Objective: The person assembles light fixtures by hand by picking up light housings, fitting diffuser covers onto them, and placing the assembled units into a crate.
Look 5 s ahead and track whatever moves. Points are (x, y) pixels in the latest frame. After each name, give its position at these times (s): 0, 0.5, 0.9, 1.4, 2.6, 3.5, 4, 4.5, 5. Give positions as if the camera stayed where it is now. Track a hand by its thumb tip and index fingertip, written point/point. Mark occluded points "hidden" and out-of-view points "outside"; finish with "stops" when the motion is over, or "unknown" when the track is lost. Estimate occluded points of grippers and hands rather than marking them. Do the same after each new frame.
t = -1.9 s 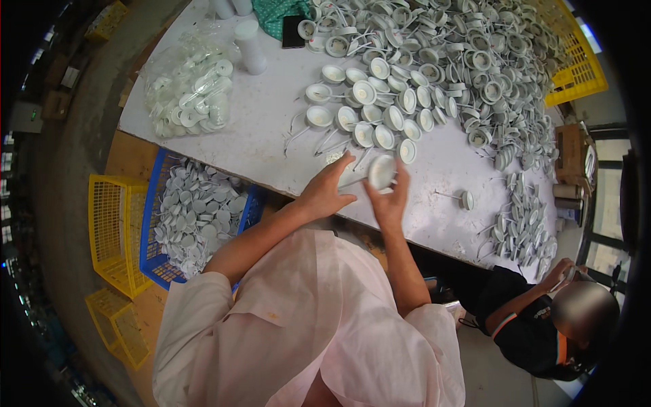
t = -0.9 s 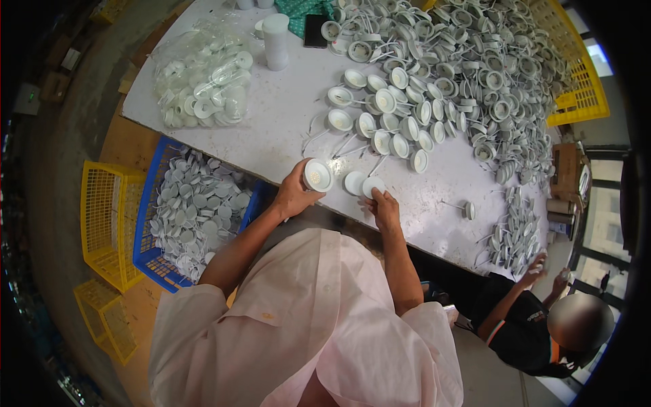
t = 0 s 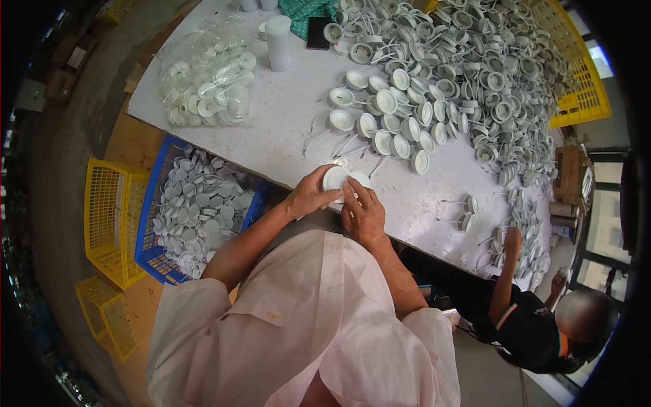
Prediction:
white round light housing with wire: (468, 222) (468, 222) (468, 222) (468, 222) (467, 222) (426, 189) (318, 167) (308, 171) (331, 173)
left hand: (339, 194)/(341, 172) (336, 185)/(340, 171) (336, 181)/(342, 170) (330, 182)/(335, 172) (210, 189)/(210, 184) (384, 203)/(387, 169) (321, 186)/(311, 156) (318, 189)/(310, 160) (330, 194)/(326, 162)
right hand: (351, 205)/(345, 183) (344, 205)/(341, 185) (346, 206)/(342, 189) (341, 205)/(334, 191) (453, 223)/(466, 236) (394, 194)/(424, 180) (362, 187)/(379, 180) (368, 186)/(369, 193) (373, 188)/(371, 190)

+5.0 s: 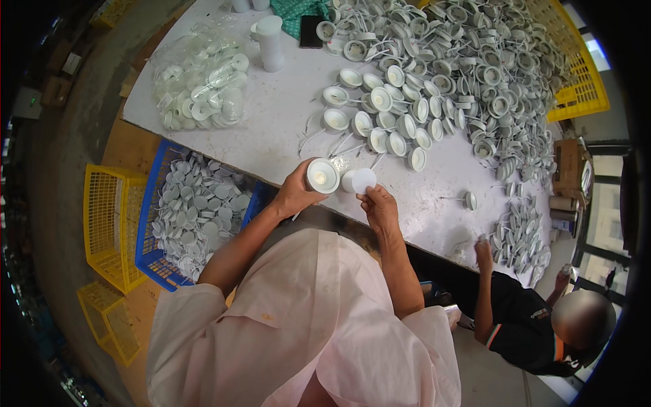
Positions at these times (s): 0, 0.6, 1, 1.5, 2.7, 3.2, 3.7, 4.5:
white round light housing with wire: (322, 176) (326, 180) (327, 182) (324, 184) (290, 178) (257, 180) (167, 187) hidden
white diffuser disc: (363, 181) (345, 182) (329, 180) (327, 181) (303, 176) (277, 178) (173, 189) hidden
left hand: (326, 195)/(321, 163) (330, 198)/(328, 163) (331, 191)/(331, 169) (324, 184)/(328, 166) (298, 185)/(294, 161) (265, 172)/(271, 170) (173, 189)/(173, 188) (265, 183)/(269, 184)
right hand: (369, 187)/(367, 189) (359, 193)/(358, 183) (340, 204)/(335, 186) (338, 201)/(331, 187) (307, 179)/(311, 178) (296, 187)/(298, 181) (349, 203)/(349, 201) (444, 225)/(446, 229)

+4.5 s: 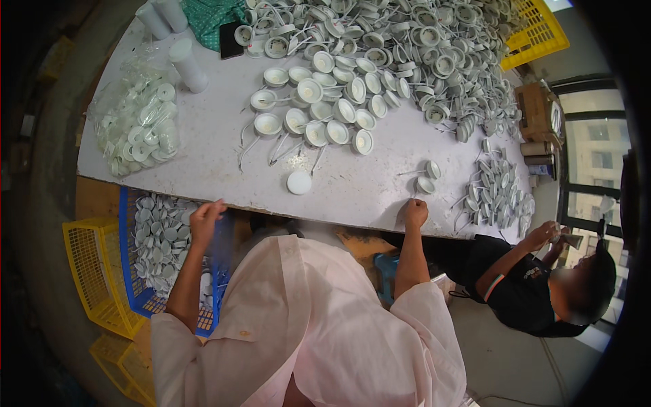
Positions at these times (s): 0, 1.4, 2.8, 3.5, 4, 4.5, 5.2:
white round light housing with wire: (425, 185) (247, 182) (280, 182) (276, 183) (206, 201) hidden hidden
white diffuser disc: (299, 182) (310, 181) (271, 187) (265, 188) (198, 205) hidden hidden
left hand: (216, 204)/(221, 204) (251, 198)/(233, 178) (269, 189)/(268, 171) (263, 191)/(262, 173) (191, 203)/(193, 197) (134, 237)/(134, 234) (203, 226)/(205, 223)
right hand: (411, 199)/(415, 202) (315, 183)/(318, 189) (285, 206)/(274, 192) (279, 208)/(264, 194) (289, 204)/(279, 197) (294, 208)/(290, 198) (430, 185)/(442, 199)

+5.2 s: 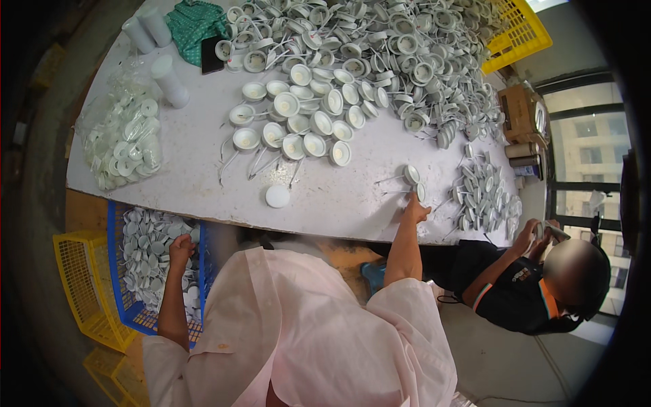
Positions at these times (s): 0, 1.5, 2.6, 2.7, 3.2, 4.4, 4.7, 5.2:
white round light housing with wire: (420, 191) (179, 217) (226, 212) (230, 215) (241, 220) (262, 218) (211, 215) (163, 244)
white diffuser disc: (278, 195) (284, 193) (280, 198) (274, 203) (259, 208) (264, 208) (208, 210) (174, 236)
left hand: (187, 240)/(189, 237) (230, 218)/(217, 186) (259, 222)/(249, 182) (263, 224)/(253, 182) (263, 213)/(256, 189) (257, 200)/(264, 191) (204, 207)/(207, 197) (177, 239)/(171, 233)
right hand: (412, 193)/(425, 207) (286, 197)/(302, 192) (293, 201)/(293, 203) (286, 205)/(286, 208) (271, 206)/(279, 205) (275, 206)/(281, 207) (382, 192)/(385, 192) (407, 199)/(409, 201)

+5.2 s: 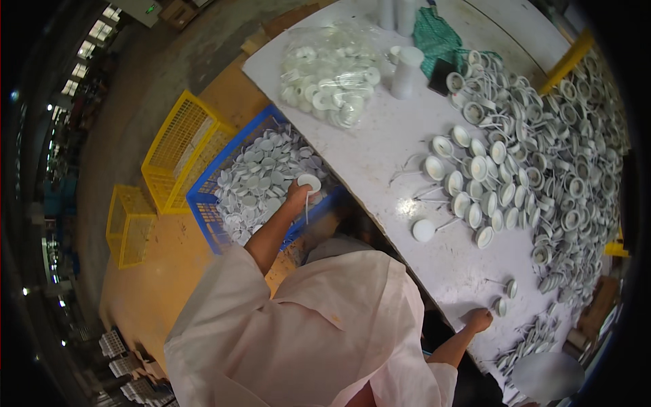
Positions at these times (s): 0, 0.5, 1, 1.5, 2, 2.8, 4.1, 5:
white round light housing with wire: (308, 184) (265, 152) hidden hidden hidden hidden hidden hidden
white round light housing with wire: (500, 306) (475, 271) (394, 196) (395, 190) (392, 188) (420, 220) (430, 241) (305, 190)
white diffuser disc: (308, 184) (265, 152) hidden hidden hidden hidden hidden hidden
white diffuser disc: (423, 230) (423, 230) (423, 230) (423, 230) (424, 232) (429, 233) (418, 235) (306, 189)
left hand: (310, 189)/(308, 180) (271, 154)/(262, 148) (401, 223)/(407, 191) (401, 213)/(396, 184) (395, 210)/(390, 178) (409, 236)/(421, 202) (418, 234)/(424, 222) (309, 198)/(309, 187)
right hand: (487, 310)/(487, 313) (460, 283)/(460, 284) (396, 227)/(398, 228) (392, 232)/(392, 236) (426, 234)/(434, 238) (434, 239)/(433, 240) (419, 240)/(426, 244) (489, 309)/(484, 310)

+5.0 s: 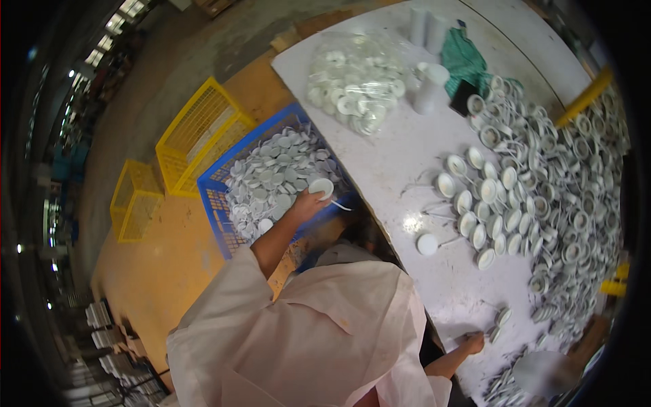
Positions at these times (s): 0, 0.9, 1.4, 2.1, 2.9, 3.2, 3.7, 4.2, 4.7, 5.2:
white round light housing with wire: (495, 333) (408, 214) (391, 205) (407, 219) (420, 241) (419, 242) (410, 238) (323, 177) hidden hidden
white diffuser disc: (427, 244) (427, 244) (430, 247) (439, 252) (418, 241) (416, 241) (406, 238) (311, 177) hidden hidden
left hand: (323, 198)/(324, 188) (402, 237)/(414, 215) (395, 227)/(396, 204) (401, 240)/(410, 210) (408, 255)/(429, 227) (412, 251)/(427, 230) (404, 242)/(417, 228) (311, 177)/(315, 173) (274, 175)/(270, 168) (383, 221)/(385, 219)
right hand: (480, 333)/(475, 333) (400, 241)/(402, 242) (431, 248)/(441, 256) (444, 256)/(442, 259) (422, 244)/(429, 249) (420, 244)/(427, 251) (410, 241)/(415, 250) (453, 285)/(451, 289) (477, 333)/(475, 354) (478, 330)/(481, 344)

